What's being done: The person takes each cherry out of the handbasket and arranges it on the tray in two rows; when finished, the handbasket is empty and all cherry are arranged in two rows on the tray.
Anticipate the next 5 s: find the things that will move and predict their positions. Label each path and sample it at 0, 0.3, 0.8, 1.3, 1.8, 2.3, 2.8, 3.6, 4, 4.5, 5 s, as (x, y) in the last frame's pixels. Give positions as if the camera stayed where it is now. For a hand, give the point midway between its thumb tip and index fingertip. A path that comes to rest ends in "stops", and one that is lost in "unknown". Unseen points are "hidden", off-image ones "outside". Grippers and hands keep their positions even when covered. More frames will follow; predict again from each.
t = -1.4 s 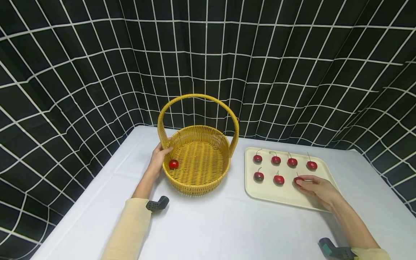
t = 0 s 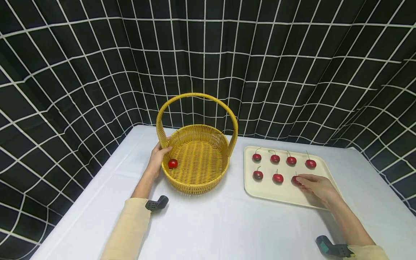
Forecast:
right hand: (303, 179) (302, 179) (303, 177) (311, 172) (307, 165) (292, 164) (277, 164) (250, 158) (239, 154) (229, 151) (221, 148)

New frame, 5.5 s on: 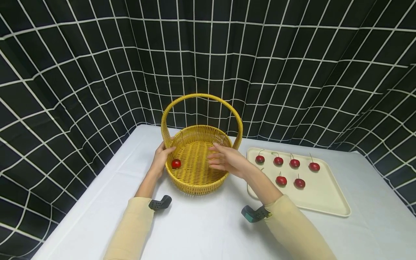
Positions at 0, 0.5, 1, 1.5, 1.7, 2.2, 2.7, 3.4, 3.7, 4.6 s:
red cherry: (176, 164) (176, 164) (176, 164) (176, 164) (176, 164) (176, 164) (175, 168) (178, 168) (183, 167) (191, 161)
right hand: (216, 147) (208, 147) (202, 147) (194, 149) (191, 149) (184, 153) (179, 160) (179, 165) (184, 163) (193, 158)

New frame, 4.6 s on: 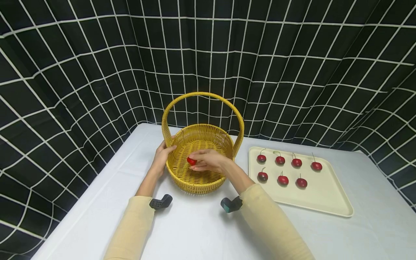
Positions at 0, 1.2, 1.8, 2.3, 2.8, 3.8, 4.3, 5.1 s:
red cherry: (192, 160) (201, 155) (208, 155) (215, 157) (228, 166) (262, 181) (288, 179) (318, 186)
right hand: (194, 157) (204, 153) (212, 152) (219, 155) (232, 165) (267, 179) (295, 178) (324, 184)

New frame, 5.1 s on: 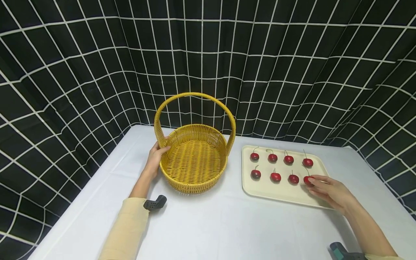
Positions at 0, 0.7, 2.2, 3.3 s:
right hand: (314, 180) (320, 182) (327, 180) (344, 174)

